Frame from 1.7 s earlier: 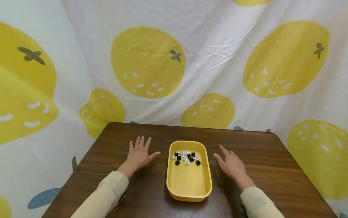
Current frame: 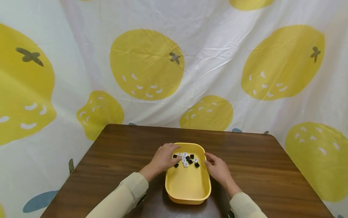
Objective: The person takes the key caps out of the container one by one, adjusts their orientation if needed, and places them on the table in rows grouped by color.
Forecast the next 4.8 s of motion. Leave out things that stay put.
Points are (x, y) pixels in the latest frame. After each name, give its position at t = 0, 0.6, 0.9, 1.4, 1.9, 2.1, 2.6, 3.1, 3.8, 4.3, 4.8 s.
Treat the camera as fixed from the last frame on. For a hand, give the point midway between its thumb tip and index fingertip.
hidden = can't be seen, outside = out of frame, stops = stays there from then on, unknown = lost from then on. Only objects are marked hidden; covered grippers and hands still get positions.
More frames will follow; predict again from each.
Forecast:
white key cap: (186, 164) (186, 164) (186, 164) (186, 164) (188, 166) (188, 166) (188, 160) (178, 148) (148, 149) (143, 156) (143, 158)
left hand: (183, 151) (188, 158) (188, 159) (186, 163) (186, 163) (186, 165) (189, 159) (181, 146) (154, 147) (148, 152) (149, 155)

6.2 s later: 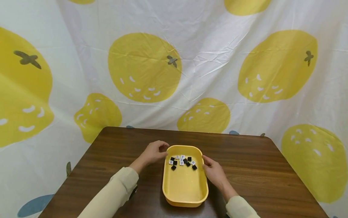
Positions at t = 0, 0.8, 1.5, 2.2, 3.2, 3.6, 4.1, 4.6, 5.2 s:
white key cap: (182, 163) (183, 165) (183, 166) (184, 162) (184, 156) (179, 153) (165, 147) (143, 153) (143, 162)
left hand: (171, 147) (186, 156) (183, 163) (184, 161) (187, 152) (183, 150) (169, 145) (148, 151) (147, 158)

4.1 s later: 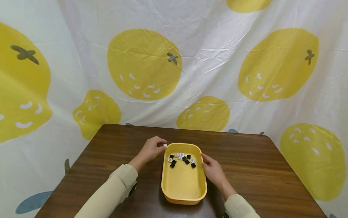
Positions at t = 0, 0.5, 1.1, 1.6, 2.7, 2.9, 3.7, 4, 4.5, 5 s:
white key cap: (165, 145) (142, 151) (142, 160) stops
left hand: (169, 143) (148, 149) (146, 156) (148, 157) (162, 144) (173, 143) (195, 156) (192, 159) stops

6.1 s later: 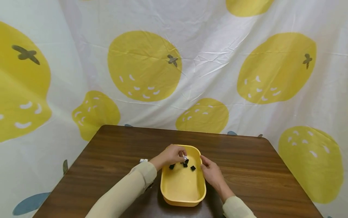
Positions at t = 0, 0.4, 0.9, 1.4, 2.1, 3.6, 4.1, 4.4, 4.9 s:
white key cap: (185, 157) (183, 155) (178, 152) (159, 146) (136, 156) (138, 160) stops
left hand: (187, 155) (186, 154) (181, 149) (164, 144) (141, 153) (154, 147) (180, 148) (186, 151) (182, 156)

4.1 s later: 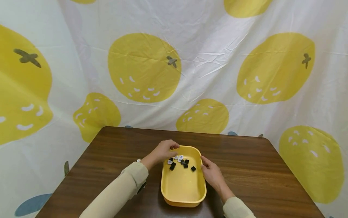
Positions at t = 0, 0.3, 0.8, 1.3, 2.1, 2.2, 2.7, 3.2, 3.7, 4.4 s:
white key cap: (179, 160) hidden hidden hidden (182, 160) (182, 159) (181, 155) (181, 155) (180, 152) (161, 147)
left hand: (180, 148) (186, 151) (182, 156) (180, 158) (182, 156) (182, 155) (184, 153) (184, 152) (184, 150) (166, 144)

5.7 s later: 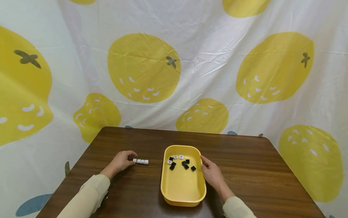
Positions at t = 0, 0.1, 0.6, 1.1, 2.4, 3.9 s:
left hand: (140, 156) (140, 157) (141, 156) (141, 156) (168, 144) (182, 156)

